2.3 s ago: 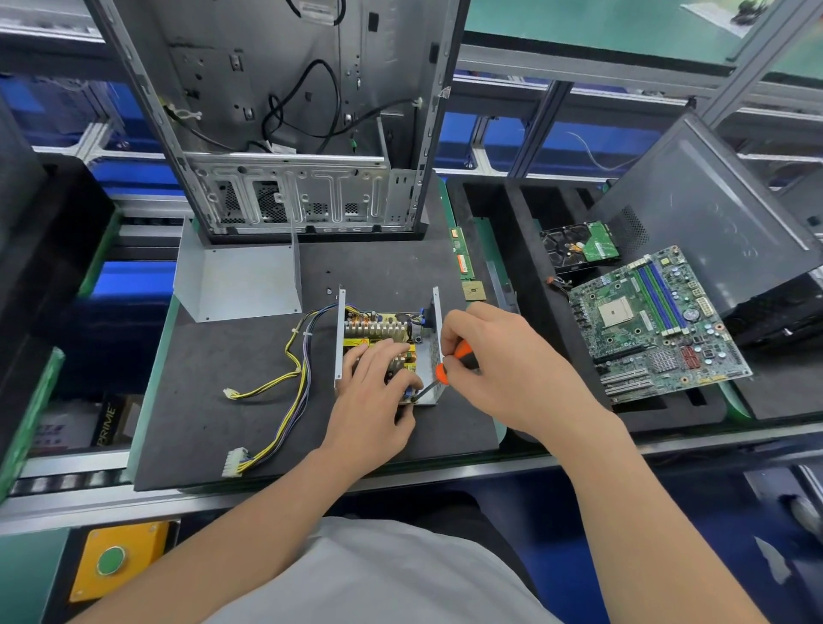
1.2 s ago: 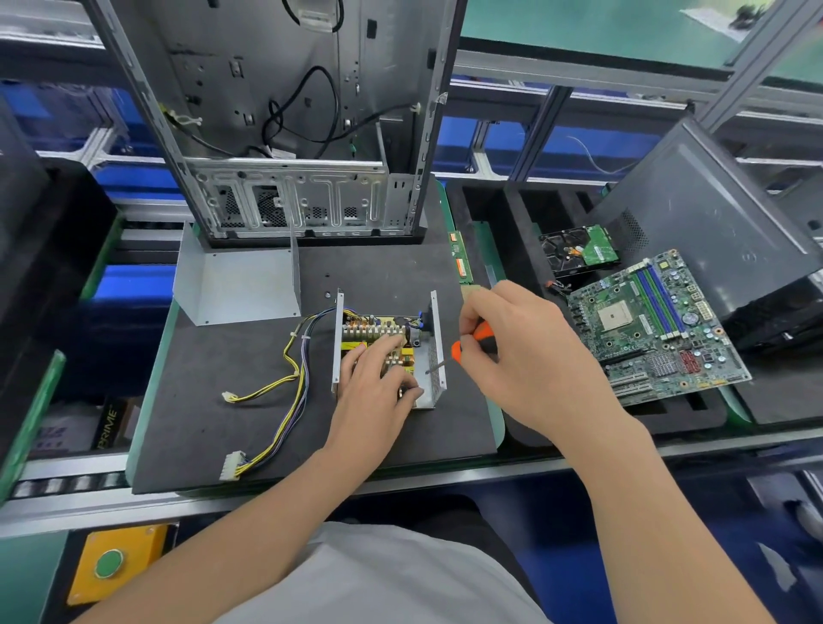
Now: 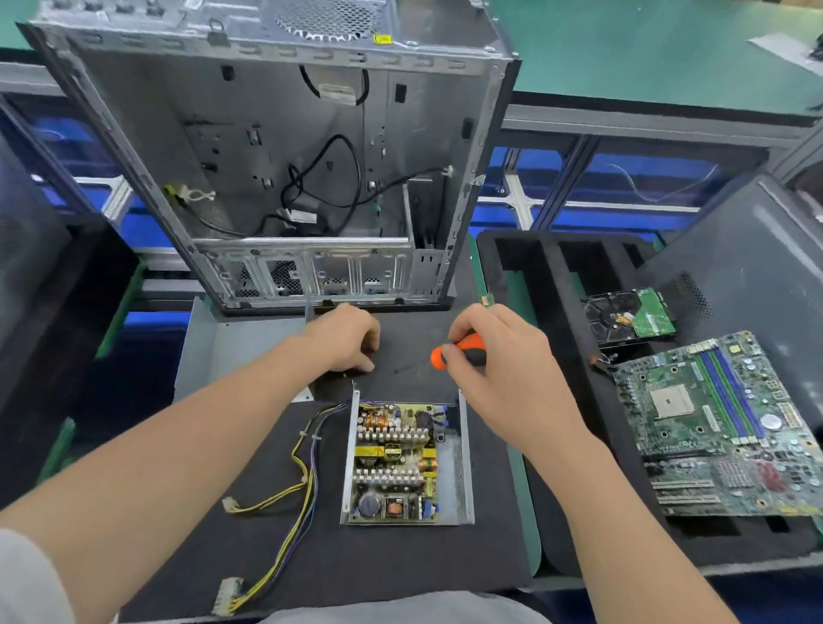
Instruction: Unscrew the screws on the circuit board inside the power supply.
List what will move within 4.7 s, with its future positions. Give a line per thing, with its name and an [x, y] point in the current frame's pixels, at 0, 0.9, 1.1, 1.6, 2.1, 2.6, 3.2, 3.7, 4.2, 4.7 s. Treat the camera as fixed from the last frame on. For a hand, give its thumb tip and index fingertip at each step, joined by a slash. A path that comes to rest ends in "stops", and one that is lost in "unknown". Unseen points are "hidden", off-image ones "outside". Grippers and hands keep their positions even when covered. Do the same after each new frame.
orange and black screwdriver: [446, 356] [412, 365] [425, 366] [301, 405] [378, 411] [491, 410] [534, 436] [415, 438] [386, 473] [388, 473]
open power supply with circuit board and cables: [405, 461] [410, 490] [407, 502] [414, 500] [416, 511] [426, 509] [403, 455] [400, 478] stops
left hand: [371, 364]/[368, 351] [370, 425]/[378, 400] [388, 425]/[394, 399] [469, 559]/[434, 515] [452, 573]/[444, 551] [333, 512]/[356, 516] [324, 395]/[356, 407] [331, 515]/[317, 471] [361, 487]/[329, 464] [355, 485]/[327, 466]
right hand: [450, 346]/[460, 347] [416, 388]/[399, 375] [421, 388]/[412, 376] [322, 439]/[341, 416] [333, 484]/[361, 444] [438, 433]/[466, 425] [479, 422]/[500, 432] [384, 396]/[418, 413] [371, 425]/[392, 452] [371, 426]/[388, 455]

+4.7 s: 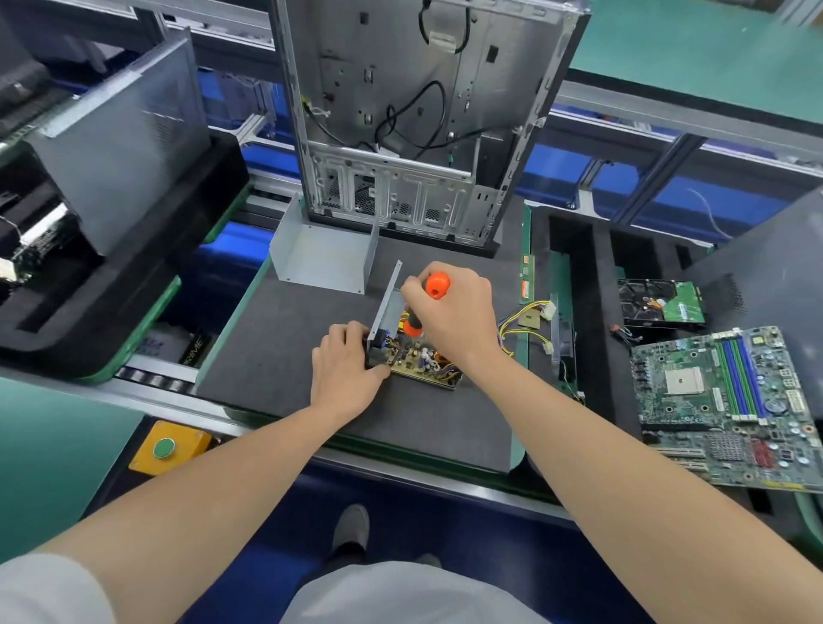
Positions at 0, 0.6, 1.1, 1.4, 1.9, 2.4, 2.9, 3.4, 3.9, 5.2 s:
orange and black screwdriver: [417, 318] [410, 317] [394, 307] [396, 310] [394, 278] [394, 309] [385, 323] [386, 317] [388, 310] [399, 314]
left hand: [382, 365]/[364, 341] [384, 367]/[366, 344] [383, 374]/[367, 332] [399, 359]/[378, 338] [398, 323]/[395, 316] [404, 328]/[400, 342] [401, 333]/[396, 342] [397, 337]/[410, 331] [397, 327]/[395, 344] [409, 330]/[405, 339]
right hand: [413, 277]/[420, 305] [393, 299]/[407, 292] [389, 319]/[396, 314] [397, 318]/[402, 305] [366, 277]/[409, 276] [407, 321]/[393, 320] [386, 292]/[394, 288] [380, 285]/[404, 291] [394, 318]/[379, 312] [409, 322]/[392, 321]

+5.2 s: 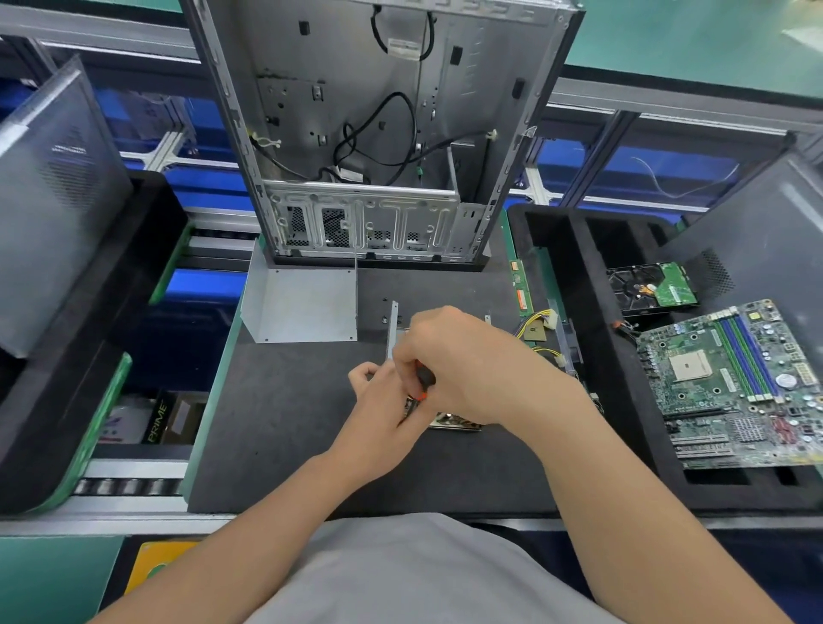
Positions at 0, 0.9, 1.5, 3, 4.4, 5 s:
orange and black screwdriver: [423, 382] [424, 379] [429, 374] [488, 394] hidden hidden
left hand: [432, 391]/[432, 405] [430, 393]/[421, 402] [382, 403]/[411, 365] [398, 282]/[401, 278] [476, 438]/[451, 372] [472, 428]/[444, 365]
right hand: [435, 387]/[420, 394] [431, 383]/[415, 386] [432, 374]/[419, 363] [485, 395]/[490, 378] [513, 402]/[516, 394] [495, 403]/[490, 395]

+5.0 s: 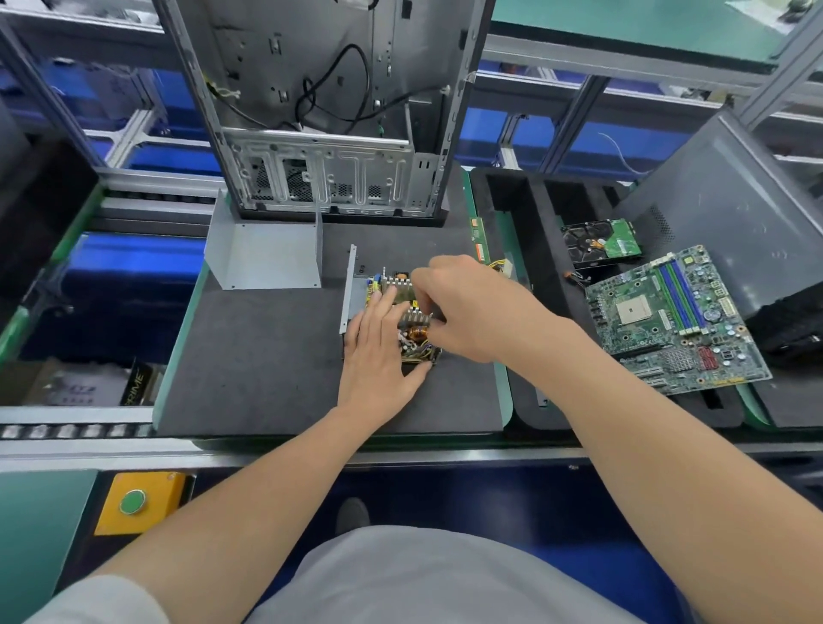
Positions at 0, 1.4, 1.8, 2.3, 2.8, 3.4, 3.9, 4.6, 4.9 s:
orange and black screwdriver: hidden [502, 352] [490, 342] [484, 361] [468, 378] [457, 333] [452, 311] [415, 290] [421, 296]
left hand: [427, 360]/[399, 300] [440, 355]/[429, 346] [444, 356]/[430, 344] [440, 360]/[436, 351] [426, 369]/[432, 361] [418, 353]/[410, 352] [415, 341]/[403, 331] [384, 364]/[401, 361] [393, 370]/[405, 364]
right hand: [436, 316]/[430, 309] [500, 350]/[509, 339] [490, 309]/[502, 315] [468, 338]/[471, 325] [444, 346]/[457, 336] [420, 310]/[426, 291] [414, 283]/[433, 274] [392, 264]/[415, 263] [400, 271]/[423, 272]

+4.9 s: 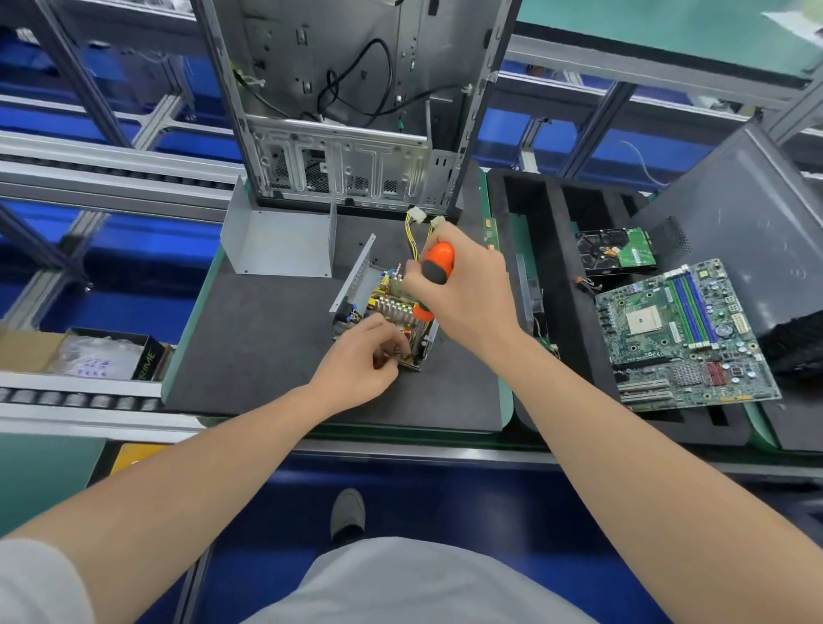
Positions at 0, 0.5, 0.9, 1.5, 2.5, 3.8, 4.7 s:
orange and black screwdriver: [428, 291] [432, 304] [433, 306] [437, 313] [424, 305] [428, 295] hidden
left hand: [397, 363]/[408, 357] [408, 368]/[408, 354] [412, 369]/[407, 353] [414, 369]/[408, 352] [441, 329]/[424, 340] [435, 335]/[428, 354] [440, 331]/[424, 351]
right hand: [410, 264]/[432, 266] [412, 283]/[433, 285] [413, 283]/[435, 288] [415, 293]/[433, 295] [436, 318]/[421, 329] [418, 303]/[427, 295] [449, 310]/[432, 321]

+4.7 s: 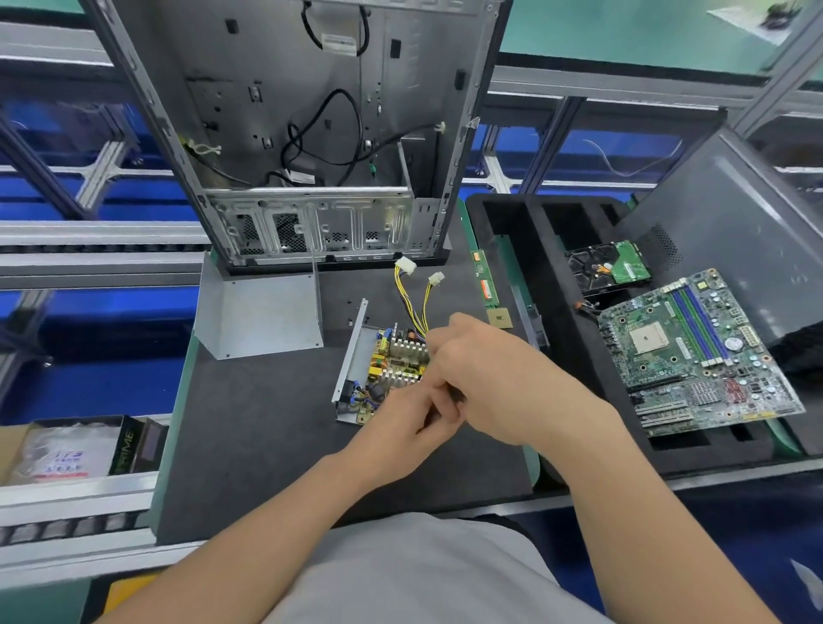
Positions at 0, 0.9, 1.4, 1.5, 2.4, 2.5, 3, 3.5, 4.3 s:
orange and black screwdriver: hidden [445, 391] [449, 389] [451, 386] [457, 388] [458, 391] [447, 363] [434, 365] [416, 359]
left hand: [457, 408]/[445, 437] [457, 401]/[448, 411] [465, 403]/[461, 409] [466, 402]/[460, 410] [423, 447]/[422, 431] [421, 441]/[419, 434] [360, 363]/[353, 373] [330, 367]/[321, 369] [344, 391]/[345, 353]
right hand: [468, 393]/[455, 414] [442, 395]/[432, 373] [472, 395]/[451, 409] [453, 398]/[436, 389] [453, 354]/[467, 359] [456, 359]/[468, 363] [453, 339]/[470, 339] [438, 343]/[455, 342] [411, 332]/[433, 324]

